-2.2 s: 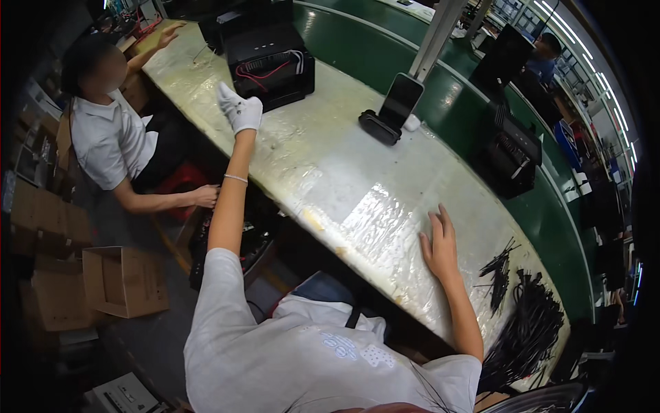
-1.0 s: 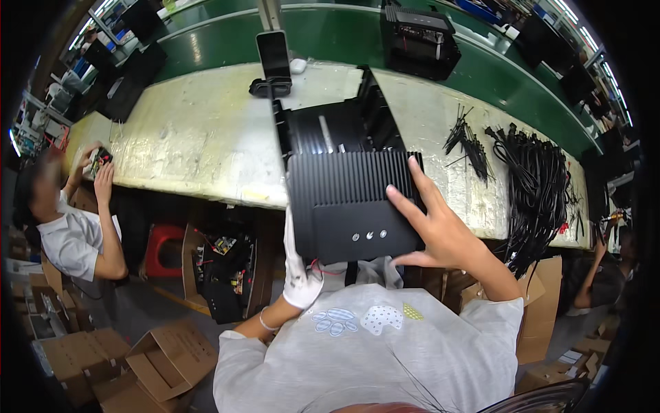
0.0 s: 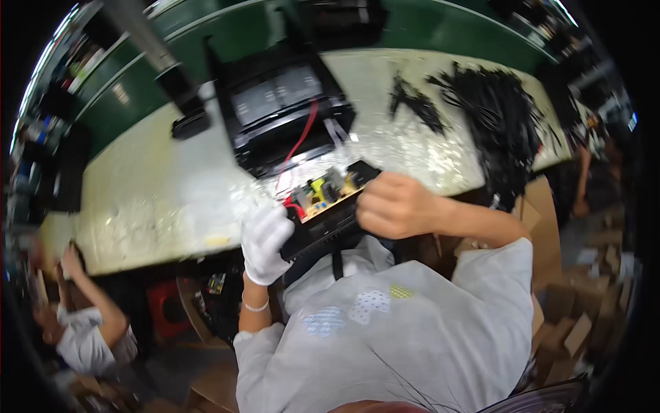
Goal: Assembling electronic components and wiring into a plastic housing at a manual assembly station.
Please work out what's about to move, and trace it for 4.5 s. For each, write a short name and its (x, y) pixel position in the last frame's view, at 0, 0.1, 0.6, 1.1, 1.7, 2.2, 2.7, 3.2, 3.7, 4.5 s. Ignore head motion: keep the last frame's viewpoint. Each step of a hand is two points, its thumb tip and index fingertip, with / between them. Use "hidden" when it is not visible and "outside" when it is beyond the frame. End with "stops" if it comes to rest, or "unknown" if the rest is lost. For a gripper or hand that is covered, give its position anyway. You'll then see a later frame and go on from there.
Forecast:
black power cable: hidden hidden (479, 93) (493, 117) (322, 165) (310, 145) (309, 144) (313, 110) stops
black zip tie: hidden hidden hidden hidden hidden hidden hidden (400, 128) (354, 144) (344, 143)
left hand: (297, 236)/(283, 211) (306, 248)/(306, 237) (311, 252)/(297, 224) (391, 137)/(388, 86) (198, 12)/(187, 8) outside outside (292, 34)/(287, 33) (325, 155)/(321, 149) (334, 151)/(329, 144)
right hand: (363, 219)/(376, 209) (372, 233)/(386, 220) (489, 108)/(496, 109) (472, 69)/(460, 54) (379, 163)/(356, 178) (357, 167)/(356, 160) (351, 169)/(349, 163) (404, 128)/(396, 120) (366, 142)/(365, 136) (356, 144)/(356, 140)

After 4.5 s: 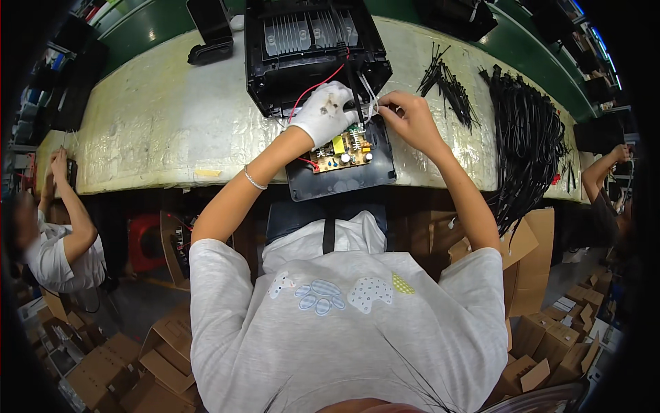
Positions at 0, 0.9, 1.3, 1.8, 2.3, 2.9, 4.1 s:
black zip tie: (369, 104) (366, 101) (375, 104) (370, 107) (378, 108) (384, 106) (365, 95)
left hand: (357, 109)/(352, 102) (356, 107)/(354, 104) (353, 113)/(369, 103) (344, 120)/(364, 100) (361, 120)/(369, 106) (366, 112)/(376, 107) (369, 102)/(352, 93)
right hand: (382, 109)/(382, 105) (368, 115)/(366, 108) (375, 114)/(377, 107) (376, 113)/(377, 106) (380, 117)/(382, 109) (389, 112)/(390, 111) (362, 97)/(377, 101)

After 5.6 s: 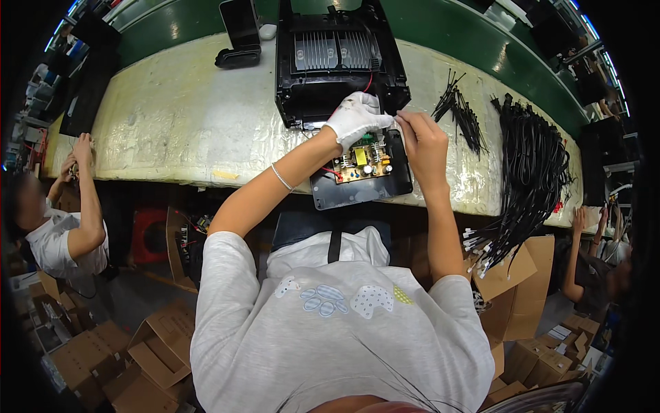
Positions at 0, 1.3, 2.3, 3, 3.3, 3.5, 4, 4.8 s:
black ribbed cover with circuit board: (361, 170) (363, 174) (358, 164) (354, 150) (354, 150) (357, 152) (358, 154) (366, 154)
left hand: (391, 121)/(380, 110) (335, 222)/(342, 214) (338, 182)/(327, 151) (340, 155)/(326, 134) (340, 151)/(326, 130) (342, 150)/(330, 129) (341, 153)/(330, 133) (340, 155)/(338, 137)
right hand: (402, 119)/(403, 113) (336, 133)/(306, 137) (335, 140)/(342, 124) (354, 125)/(345, 117) (353, 128)/(347, 122) (355, 130)/(346, 123) (352, 125)/(342, 117) (362, 122)/(348, 115)

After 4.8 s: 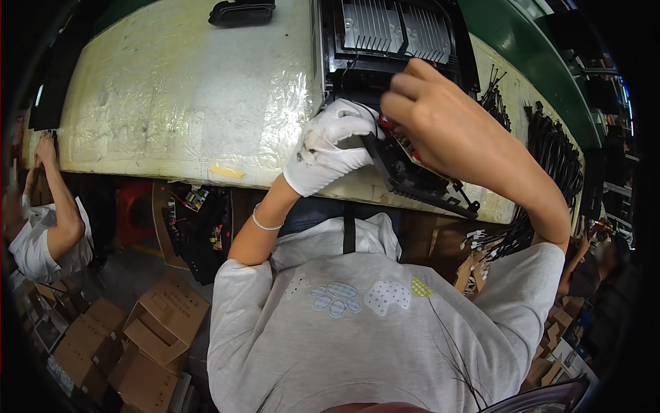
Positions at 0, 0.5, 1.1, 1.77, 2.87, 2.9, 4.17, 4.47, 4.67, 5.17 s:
black plastic housing with heat sinks: (395, 43) (395, 43) (395, 43) (386, 36) outside stops
black ribbed cover with circuit board: (418, 176) (416, 176) (409, 172) (398, 25) (488, 42) stops
black plastic housing with heat sinks: hidden hidden hidden (57, 119) (57, 119) (57, 119) (344, 110) (370, 65) (364, 49) (364, 49)
black ribbed cover with circuit board: hidden hidden hidden (39, 116) (39, 116) (39, 116) (364, 198) (415, 73) (401, 38) (412, 212)
left hand: (374, 157)/(375, 135) (370, 155)/(373, 136) (363, 168)/(376, 155) (375, 72)/outside (78, 106)/(43, 136) (83, 118)/(55, 140) (305, 225)/(289, 198) (320, 145)/(291, 62) (330, 20)/outside (333, 205)/(328, 215)
right hand: (414, 128)/(399, 118) (416, 149)/(406, 139) (446, 232)/(469, 207) (481, 13)/outside (413, 78)/(428, 48) (405, 78)/(419, 47) (424, 215)/(420, 209) (437, 141)/(445, 93) (455, 54)/(452, 30) (456, 209)/(458, 190)

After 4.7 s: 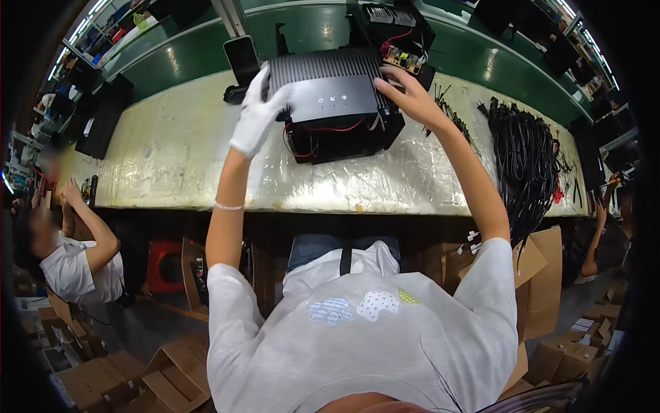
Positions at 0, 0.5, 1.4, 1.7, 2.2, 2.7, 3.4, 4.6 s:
black ribbed cover with circuit board: (410, 64) (410, 64) (421, 60) (426, 29) (433, 23) (432, 22) (440, 17) (462, 30)
black ribbed cover with circuit board: (325, 86) (369, 199) (369, 200) (364, 202) (364, 202) (364, 202) (364, 202) (365, 194)
left hand: (289, 88)/(267, 65) (320, 218)/(314, 222) (333, 251)/(321, 214) (297, 220)/(282, 194) (301, 215)/(292, 201) (298, 220)/(290, 208) (296, 217)/(290, 207) (337, 221)/(346, 206)
right hand: (376, 84)/(379, 70) (432, 208)/(423, 187) (420, 81)/(421, 77) (445, 29)/(451, 24) (436, 8)/(446, 18) (438, 3)/(447, 13) (442, 27)/(451, 12) (542, 152)/(548, 159)

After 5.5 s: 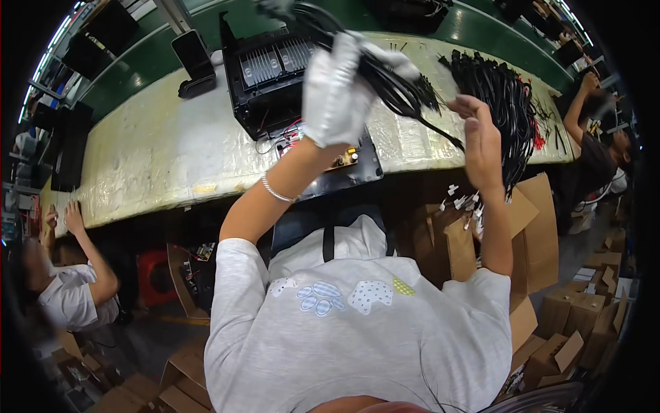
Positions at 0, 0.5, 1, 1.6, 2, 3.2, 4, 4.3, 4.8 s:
black power cable: (366, 62) (334, 40) (319, 69) (333, 74) (337, 69) (325, 58) stops
black zip tie: hidden hidden hidden hidden hidden (388, 93) (354, 112) stops
left hand: (345, 33)/(368, 46) outside unknown
right hand: (467, 116)/(453, 101) (424, 108)/(422, 98) (346, 127)/(341, 119) (354, 125)/(349, 122) (355, 130)/(351, 125) (398, 87)/(400, 83) (369, 115)/(364, 108) stops

